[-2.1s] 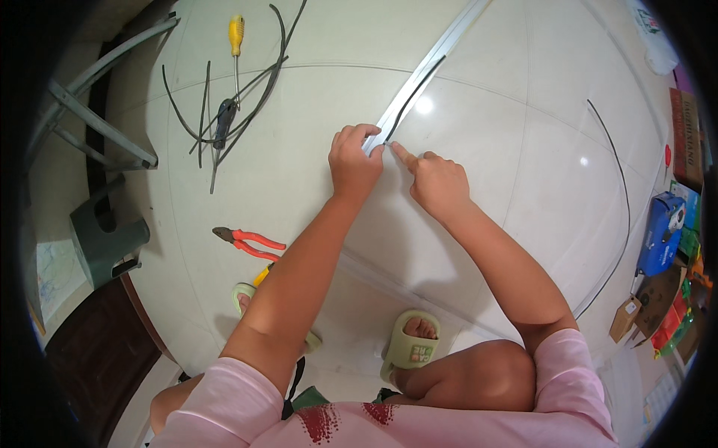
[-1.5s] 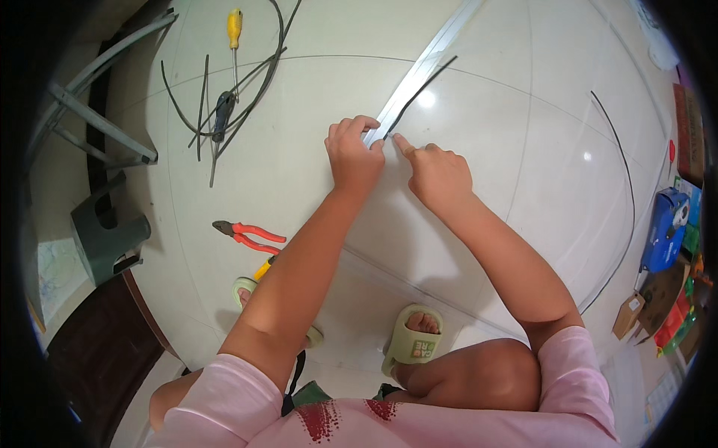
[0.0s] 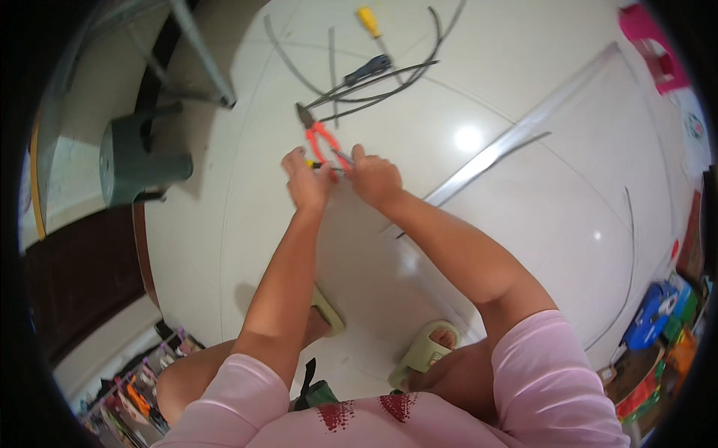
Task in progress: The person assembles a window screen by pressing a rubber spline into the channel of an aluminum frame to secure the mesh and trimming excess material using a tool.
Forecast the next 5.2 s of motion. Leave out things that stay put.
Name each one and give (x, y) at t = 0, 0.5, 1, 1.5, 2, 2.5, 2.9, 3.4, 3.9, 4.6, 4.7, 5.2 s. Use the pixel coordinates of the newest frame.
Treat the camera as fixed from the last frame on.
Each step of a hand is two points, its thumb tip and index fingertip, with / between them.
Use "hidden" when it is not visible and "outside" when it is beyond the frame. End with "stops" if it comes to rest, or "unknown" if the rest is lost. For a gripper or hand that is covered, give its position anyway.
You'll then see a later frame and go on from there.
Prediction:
short black rubber spline: (457, 193) (457, 193) (457, 193) (457, 193) (453, 186) (455, 184) (455, 183) (454, 181) stops
slim metal tool with translucent purple handle: (347, 162) (479, 170) (460, 204) (459, 200) (465, 200) (465, 197) (465, 197) (466, 191) (466, 187) (469, 188) (468, 186) (475, 180)
left hand: (330, 164)/(309, 152) (443, 151)/(441, 146) (460, 182)/(448, 166) (457, 172)/(466, 163) (457, 184)/(484, 162) (455, 185)/(485, 166) (453, 181)/(486, 166) (454, 177)/(484, 163) (456, 176)/(485, 162) (453, 175)/(486, 160) (454, 175)/(486, 160) (473, 151)/(481, 141)
right hand: (358, 174)/(361, 163) (478, 184)/(480, 184) (449, 206)/(450, 210) (457, 208)/(453, 220) (467, 205)/(467, 214) (469, 210)/(468, 213) (467, 211)/(469, 214) (469, 198)/(470, 206) (467, 200)/(467, 205) (472, 195)/(471, 205) (472, 197)/(471, 204) (479, 184)/(479, 194)

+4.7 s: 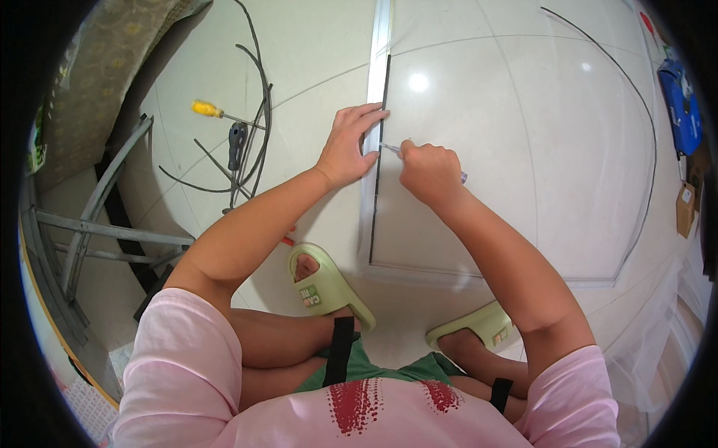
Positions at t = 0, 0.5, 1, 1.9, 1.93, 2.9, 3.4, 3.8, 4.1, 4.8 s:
short black rubber spline: (380, 155) (376, 153) (377, 152) (372, 148) (372, 149) (365, 143) (366, 141) stops
slim metal tool with translucent purple handle: (398, 150) (398, 140) (397, 138) (397, 132) (398, 133) hidden hidden hidden hidden hidden
left hand: (375, 153)/(388, 115) (372, 117)/(371, 102) (377, 121)/(372, 116) (367, 140)/(369, 122) (367, 141)/(371, 122) (371, 127)/(384, 98) (372, 118)/(384, 97) (376, 106)/(383, 85) (375, 107)/(382, 85) (375, 102)/(376, 76)
right hand: (410, 156)/(415, 163) (404, 140)/(415, 148) (414, 147)/(412, 148) (411, 145)/(409, 139) (411, 146)/(409, 138) (412, 160)/(388, 132) (412, 152)/(388, 125) (417, 146)/(389, 119) stops

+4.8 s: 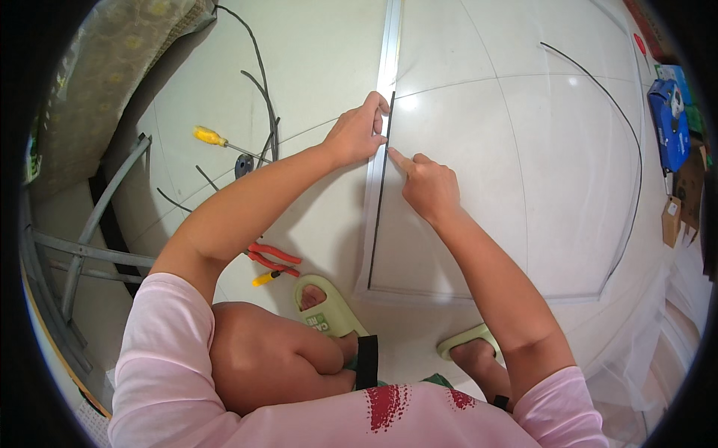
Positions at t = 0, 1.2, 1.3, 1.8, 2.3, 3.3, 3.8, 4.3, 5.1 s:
left hand: (381, 140)/(382, 113) (377, 140)/(389, 99) (379, 138)/(391, 97) (380, 136)/(390, 99) (380, 136)/(389, 100) (384, 121)/(380, 113) stops
right hand: (418, 182)/(393, 154) (417, 171)/(392, 143) (417, 171)/(392, 143) (420, 171)/(394, 144) (424, 176)/(396, 149) (421, 164)/(394, 138) (424, 159)/(396, 134) (421, 160)/(396, 133) (423, 152)/(399, 125)

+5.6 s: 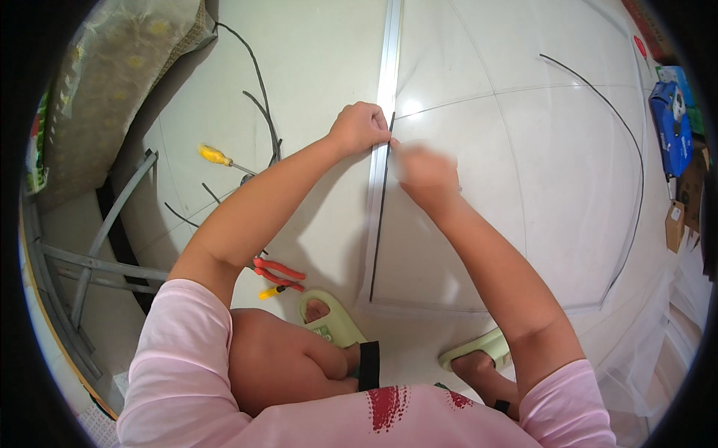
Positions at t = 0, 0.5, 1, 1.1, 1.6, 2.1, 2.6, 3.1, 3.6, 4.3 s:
left hand: (386, 136)/(378, 134) (385, 133)/(377, 130) (388, 129)/(378, 125) (385, 130)/(377, 126) (388, 125)/(377, 124) (389, 122)/(377, 122) (390, 122)/(379, 122) (391, 118)/(379, 121) (389, 130)/(377, 126) (389, 133)/(373, 119)
right hand: (418, 165)/(394, 141) (421, 168)/(397, 141) (426, 163)/(402, 133) (423, 163)/(400, 134) (422, 161)/(400, 133) (420, 157)/(400, 128) (424, 155)/(403, 123) (418, 150)/(401, 120) (415, 139)/(400, 117) (424, 150)/(403, 120)

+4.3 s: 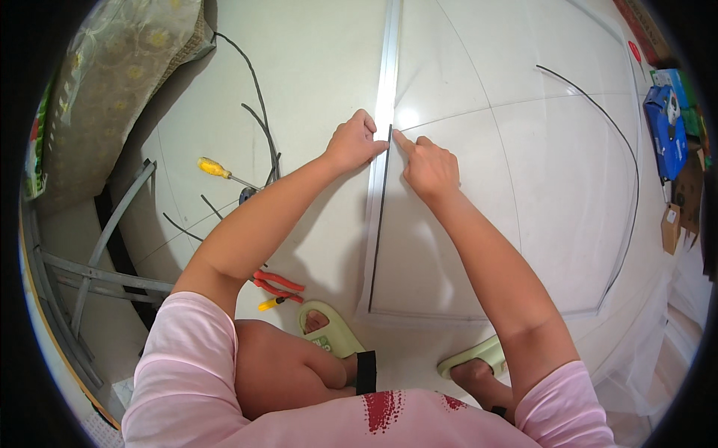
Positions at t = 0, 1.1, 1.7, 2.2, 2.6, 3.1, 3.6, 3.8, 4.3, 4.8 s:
aluminum window screen frame with mesh: (508, 141) (508, 141) (508, 141) (508, 141) (508, 141) (498, 96) (462, 99) (465, 94) (469, 97) (455, 128)
short black rubber spline: (381, 212) (275, 167) stops
slim metal tool with translucent purple handle: hidden (402, 198) (413, 201) (574, 287) (595, 268) (609, 239) (608, 240) (608, 241) (611, 215) (596, 210)
left hand: (386, 147)/(370, 133) (373, 173)/(355, 170) (384, 158)/(390, 134) (493, 298)/(520, 275) (516, 321)/(539, 308) (502, 305)/(512, 290) (510, 298)/(509, 287) (530, 292)/(529, 274) (565, 291)/(564, 272) (548, 299)/(549, 283)
right hand: (420, 163)/(399, 134) (400, 216)/(408, 178) (407, 214)/(422, 182) (569, 297)/(569, 291) (594, 280)/(593, 274) (602, 239)/(606, 240) (575, 245)/(579, 245) (598, 255)/(602, 254) (602, 218)/(603, 221) (584, 219)/(589, 220)

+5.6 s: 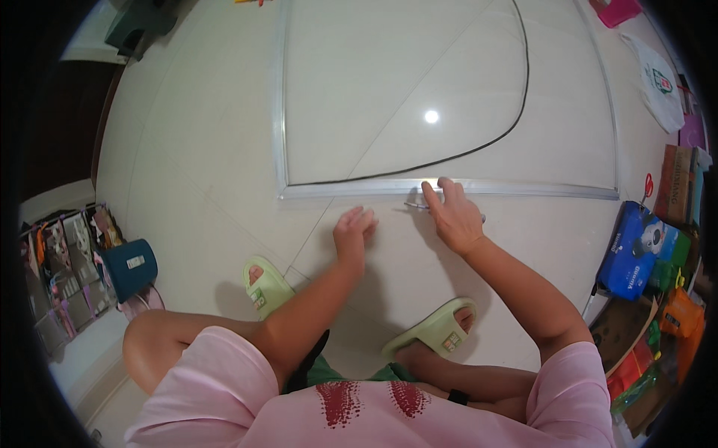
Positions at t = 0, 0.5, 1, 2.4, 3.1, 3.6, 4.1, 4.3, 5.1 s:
aluminum window screen frame with mesh: (443, 50) (439, 52) (441, 57) (454, 73) stops
long black rubber spline: (514, 125) (514, 125) (514, 125) (368, 65) (498, 135) stops
slim metal tool with translucent purple handle: (424, 206) (418, 202) (416, 195) (388, 152) (524, 202) (514, 212) (520, 210) (519, 213) (519, 206)
left hand: (371, 211)/(369, 212) (368, 188)/(367, 193) (376, 204)/(373, 209) (385, 222)/(382, 193) (448, 216)/(465, 193) (459, 209)/(466, 205) (452, 213)/(469, 191) (453, 210)/(469, 194) (415, 205)/(433, 191)
right hand: (436, 206)/(429, 189) (430, 196)/(429, 191) (430, 201)/(426, 195) (398, 153)/(390, 129) (509, 192)/(511, 198) (501, 196)/(500, 211) (504, 204)/(505, 214) (502, 202)/(503, 214) (502, 195)/(503, 209)

